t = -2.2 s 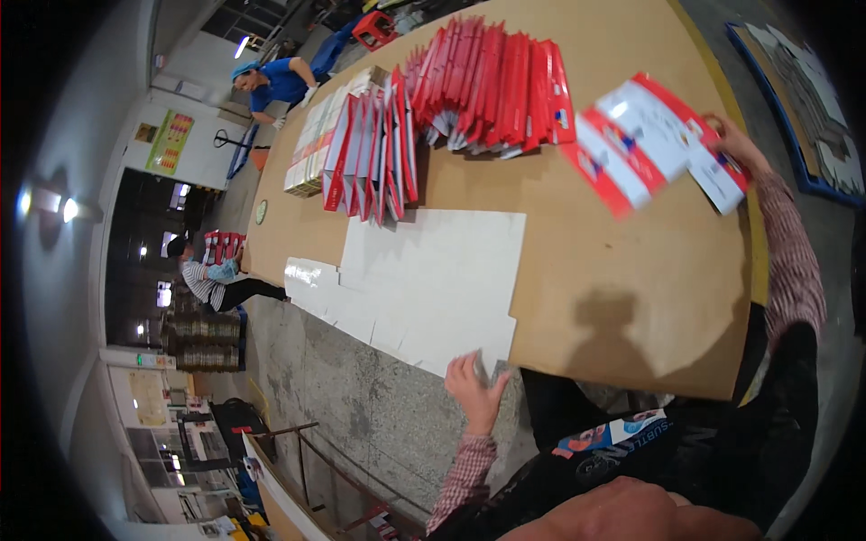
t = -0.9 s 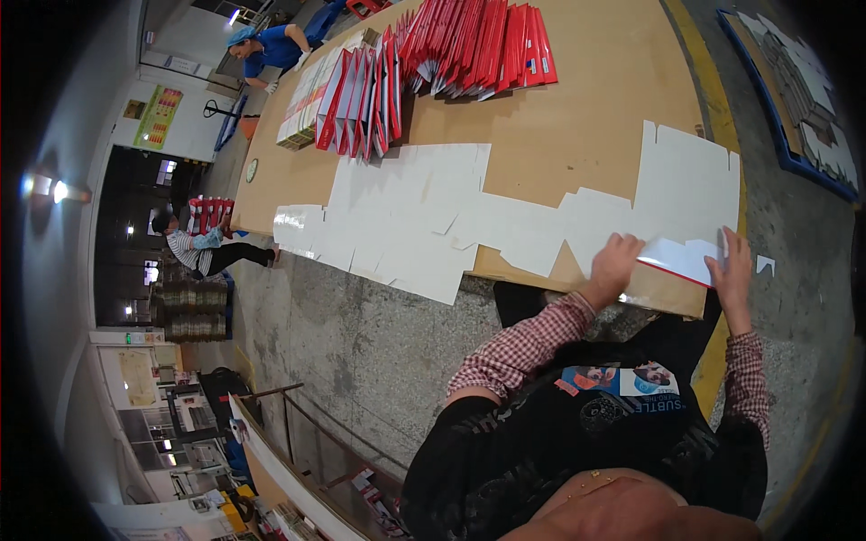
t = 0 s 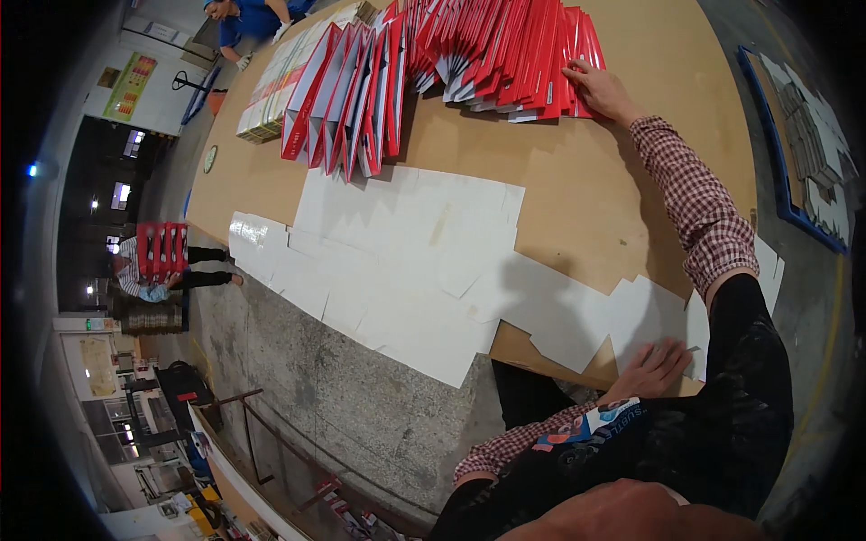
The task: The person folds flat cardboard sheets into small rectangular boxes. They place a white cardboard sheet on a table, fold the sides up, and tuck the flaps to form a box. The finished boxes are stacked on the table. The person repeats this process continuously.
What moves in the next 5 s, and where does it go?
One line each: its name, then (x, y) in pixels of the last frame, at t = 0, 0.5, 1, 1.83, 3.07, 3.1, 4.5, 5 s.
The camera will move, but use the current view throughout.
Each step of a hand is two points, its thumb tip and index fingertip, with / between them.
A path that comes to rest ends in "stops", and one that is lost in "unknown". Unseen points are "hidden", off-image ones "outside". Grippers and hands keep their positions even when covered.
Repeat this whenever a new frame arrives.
red and white printed box blank: (583, 57) (585, 60) (585, 49) (582, 52) (602, 77) stops
red and white printed box blank: (649, 314) (647, 316) (652, 311) (653, 310) (683, 319) (688, 321) (709, 358) (701, 360)
left hand: (666, 374)/(685, 350) (674, 402)/(686, 354) (675, 381)/(689, 354) (676, 384)/(686, 350) (668, 396)/(683, 348) (670, 396)/(684, 348) (686, 376)/(685, 359) (611, 390)/(601, 381)
right hand: (577, 82)/(564, 67) (580, 87)/(562, 64) (585, 91)/(569, 65) (576, 96)/(569, 71) (766, 387)/(785, 377) (771, 390)/(791, 384) (735, 379)/(747, 348) (707, 379)/(734, 345)

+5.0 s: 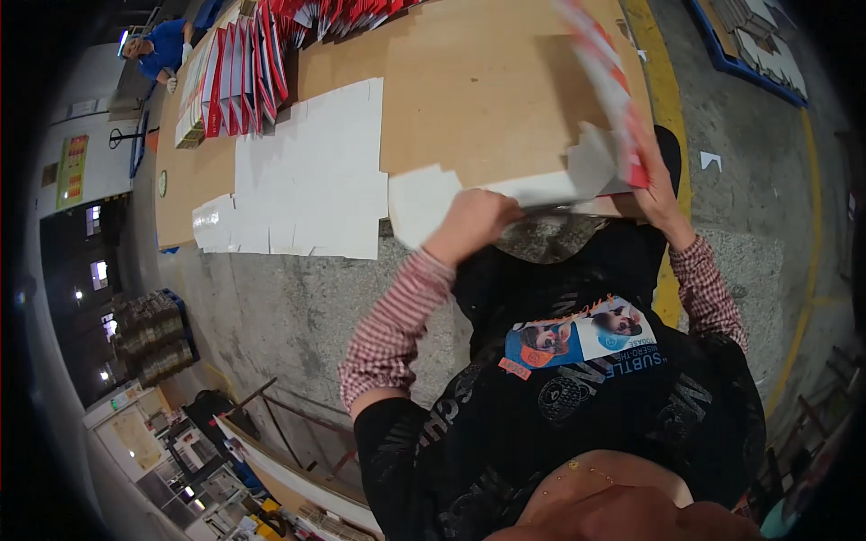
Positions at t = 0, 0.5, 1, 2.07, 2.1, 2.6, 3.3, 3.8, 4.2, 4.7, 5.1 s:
red and white printed box blank: (595, 156) (552, 132) (559, 144) (563, 128) (567, 120) (539, 49) outside hidden hidden hidden hidden
pile of red folded boxes: (338, 14) (338, 14) (338, 14) (338, 14) (338, 14) (338, 14) outside (319, 14) (313, 12) (305, 16) (305, 16)
bunch of red and grey folded boxes: (244, 74) (244, 74) (244, 74) (244, 74) (244, 74) (244, 74) (244, 74) (248, 58) (234, 47) (234, 58) (234, 58)
left hand: (516, 219)/(504, 214) (464, 216)/(458, 213) (425, 228)/(409, 231) (492, 159)/(480, 126) (488, 160)/(478, 126) (406, 230)/(367, 218) (198, 167)/(205, 171) (215, 71)/(225, 67) (259, 65)/(233, 74) (379, 212)/(349, 189) (358, 223)/(360, 215)
right hand: (611, 172)/(612, 119) (534, 211)/(521, 184) (531, 232)/(506, 205) (665, 173)/(660, 153) (682, 172)/(670, 154) (614, 26)/(589, 5) outside (356, 2)/outside (282, 4)/outside (422, 87)/(404, 58) (496, 168)/(466, 125)

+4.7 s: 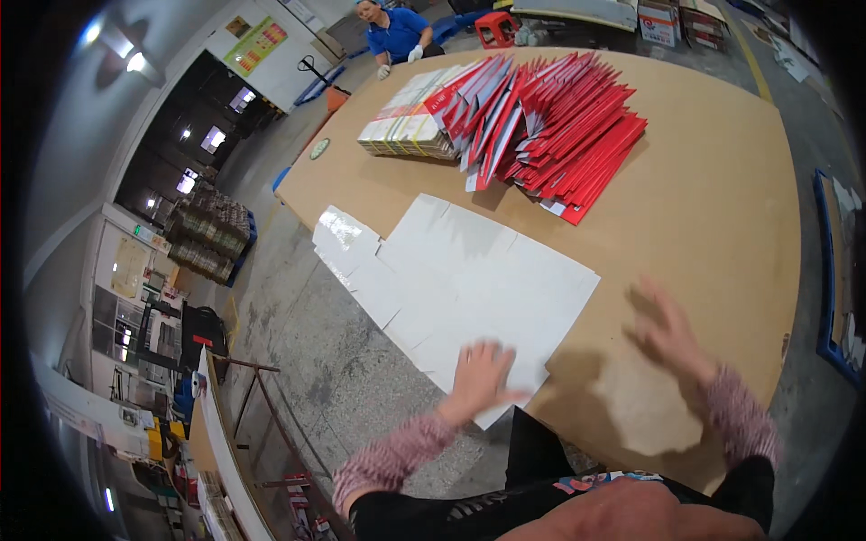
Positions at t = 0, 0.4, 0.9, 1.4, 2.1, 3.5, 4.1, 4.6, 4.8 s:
red and white printed box blank: (460, 291) (466, 310) (516, 387) (702, 435) (715, 456) (721, 432) (712, 458) (723, 461) (729, 455)
left hand: (520, 390)/(510, 351) (498, 387)/(504, 381) (577, 444)/(576, 437) (652, 474)/(676, 455) (657, 451)/(663, 435) (623, 431)/(613, 421) (588, 459)/(570, 434) (645, 500)/(680, 444) (646, 500)/(681, 436)
right hand: (639, 325)/(640, 283) (647, 445)/(660, 410) (665, 490)/(694, 481) (724, 507)/(732, 493) (690, 505)/(697, 474) (691, 480)/(700, 461) (641, 508)/(649, 480) (667, 501)/(676, 477) (674, 496)/(688, 468)

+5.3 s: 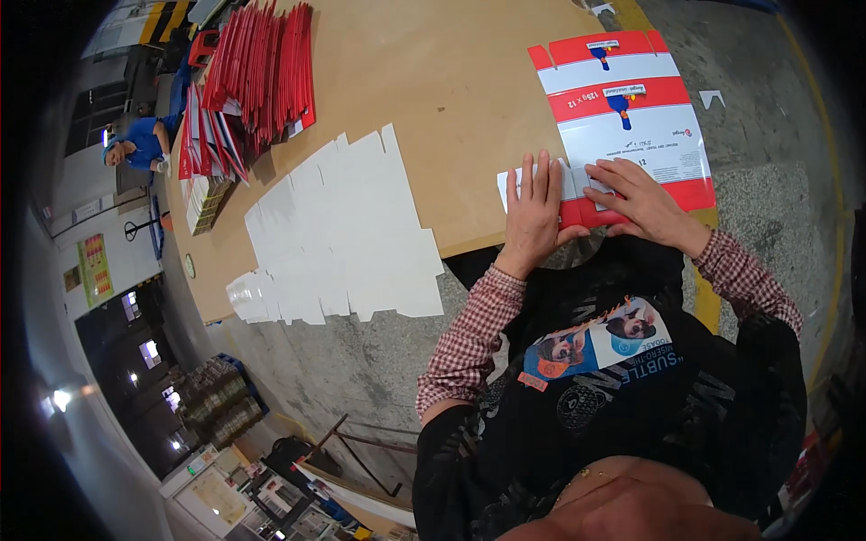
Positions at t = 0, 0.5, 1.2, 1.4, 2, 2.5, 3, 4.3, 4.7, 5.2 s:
red and white printed box blank: (620, 135) (613, 110) (379, 24) (343, 39) (311, 79) stops
red and white printed box blank: hidden (348, 242) (338, 245) (345, 243) (462, 160) (565, 118) (581, 128) (547, 82) (565, 109) (570, 143)
left hand: (589, 230)/(553, 163) (561, 184)/(557, 149) (460, 288)/(409, 272) (462, 300)/(418, 274) (572, 240)/(570, 208) (539, 189)/(533, 188) (535, 242)/(520, 209) (494, 219)/(489, 211) (475, 222)/(462, 224) (499, 273)/(472, 248)
right hand: (614, 229)/(588, 191) (698, 181)/(692, 156) outside (360, 33)/(354, 19) (585, 215)/(562, 201) (645, 157)/(648, 140) (609, 207)/(593, 176) (587, 165)/(568, 126) (563, 202)/(562, 172) (568, 241)/(536, 215)

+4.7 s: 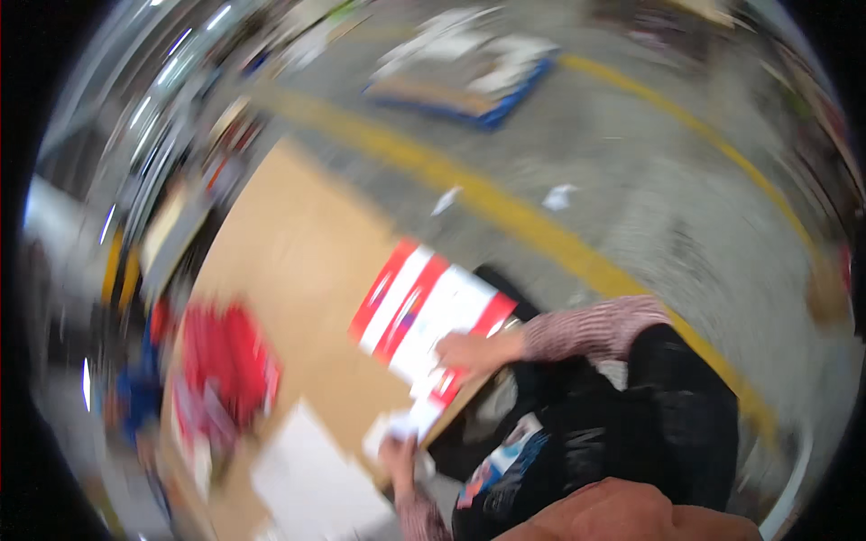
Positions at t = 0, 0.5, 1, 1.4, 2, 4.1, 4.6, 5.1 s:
red and white printed box blank: (426, 325) (420, 360) (420, 367) (415, 359) (421, 354) (254, 349) stops
red and white printed box blank: hidden (315, 499) (315, 499) (315, 499) (315, 499) (403, 394) (409, 364) (387, 371)
stack of flat white cardboard sheets: (314, 480) (314, 480) (314, 480) (314, 480) (314, 480) (314, 480) (314, 480) outside
left hand: (416, 435)/(409, 441) (449, 461)/(417, 454) (413, 454)/(413, 453) (464, 408)/(411, 395) (467, 414)/(410, 393) (484, 414)/(442, 390) (447, 363)/(442, 368) (350, 535)/(357, 530)
right hand: (460, 389)/(448, 369) (475, 412)/(443, 410) (467, 415)/(435, 408) (481, 403)/(437, 403) (480, 393)/(433, 384) (502, 300)/(488, 297) (489, 270)/(489, 257) (488, 276)/(487, 272)

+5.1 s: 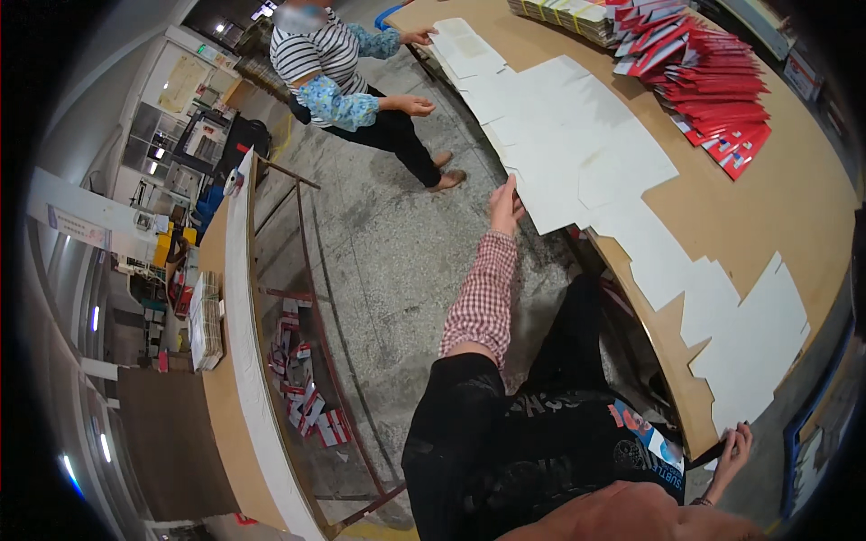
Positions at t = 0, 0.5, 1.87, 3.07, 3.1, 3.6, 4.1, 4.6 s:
red and white printed box blank: (717, 318) (719, 308) (742, 334) (714, 360) (717, 355) (718, 360) (711, 387) (712, 414)
stack of flat white cardboard sheets: (548, 142) (552, 143) (607, 223) (571, 182) (570, 178) (583, 179) stops
left hand: (512, 177)/(509, 182) (525, 177)/(522, 168) (565, 253)/(561, 241) (521, 214)/(524, 210) (514, 219)/(522, 216) (685, 377)/(691, 364) (666, 359)/(679, 349) (639, 462)/(695, 447)
right hand: (732, 433)/(733, 430) (699, 412)/(726, 380) (696, 417)/(728, 388) (694, 457)/(713, 426) (696, 456)/(712, 425) (719, 433)/(731, 422) (669, 434)/(699, 408) (709, 451)/(719, 448)

